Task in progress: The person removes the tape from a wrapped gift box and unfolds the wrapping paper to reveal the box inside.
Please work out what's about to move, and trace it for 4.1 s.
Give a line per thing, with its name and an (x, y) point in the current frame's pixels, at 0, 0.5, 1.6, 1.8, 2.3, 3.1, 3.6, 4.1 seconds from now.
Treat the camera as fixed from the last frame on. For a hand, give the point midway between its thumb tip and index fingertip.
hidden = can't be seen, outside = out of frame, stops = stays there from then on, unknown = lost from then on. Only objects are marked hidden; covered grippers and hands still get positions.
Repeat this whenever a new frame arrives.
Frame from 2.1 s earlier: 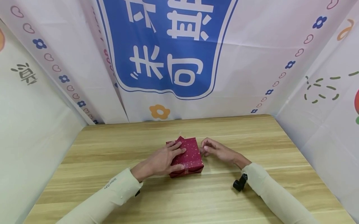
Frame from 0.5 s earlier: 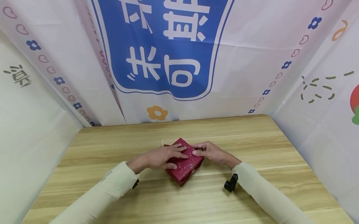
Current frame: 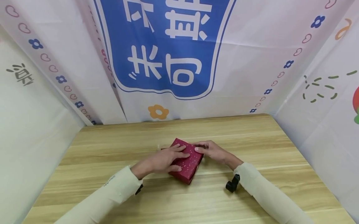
right hand: (187, 146) (190, 144) (188, 152) (189, 154) stops

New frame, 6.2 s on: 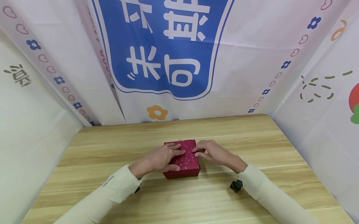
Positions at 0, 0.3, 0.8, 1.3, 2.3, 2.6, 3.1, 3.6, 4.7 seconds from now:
right hand: (188, 154) (189, 153) (189, 151) (189, 152) (191, 152) (192, 152) (192, 152) (194, 153) (194, 148)

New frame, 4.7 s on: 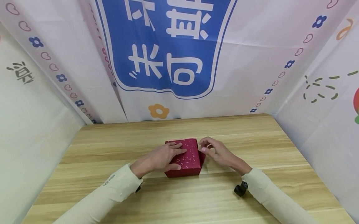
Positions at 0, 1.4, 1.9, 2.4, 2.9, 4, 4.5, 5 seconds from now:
left hand: (179, 159) (178, 157) (173, 157) (169, 163) (167, 172) (161, 178) (159, 181) (167, 166)
right hand: (196, 147) (192, 152) (192, 159) (194, 162) (197, 160) (208, 162) (206, 167) (194, 156)

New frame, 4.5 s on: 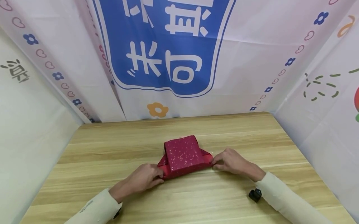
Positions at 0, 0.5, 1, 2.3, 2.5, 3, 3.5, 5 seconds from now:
red gold-speckled wrapping paper: (184, 156) (184, 156) (184, 152) (184, 150) (185, 150) (186, 155) (186, 160) (189, 177)
left hand: (158, 181) (166, 165) (166, 156) (167, 152) (166, 148) (169, 147) (165, 165) (167, 203)
right hand: (206, 167) (194, 155) (192, 151) (188, 139) (189, 138) (188, 140) (197, 155) (201, 187)

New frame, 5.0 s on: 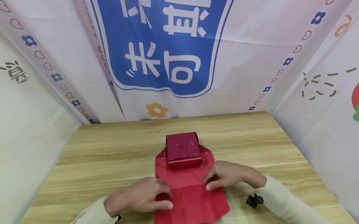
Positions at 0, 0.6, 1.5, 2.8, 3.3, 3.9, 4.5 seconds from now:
left hand: (166, 203) (162, 183) (166, 169) (169, 145) (169, 142) (167, 140) (158, 136)
right hand: (200, 187) (202, 174) (199, 159) (187, 143) (187, 142) (190, 137) (197, 137)

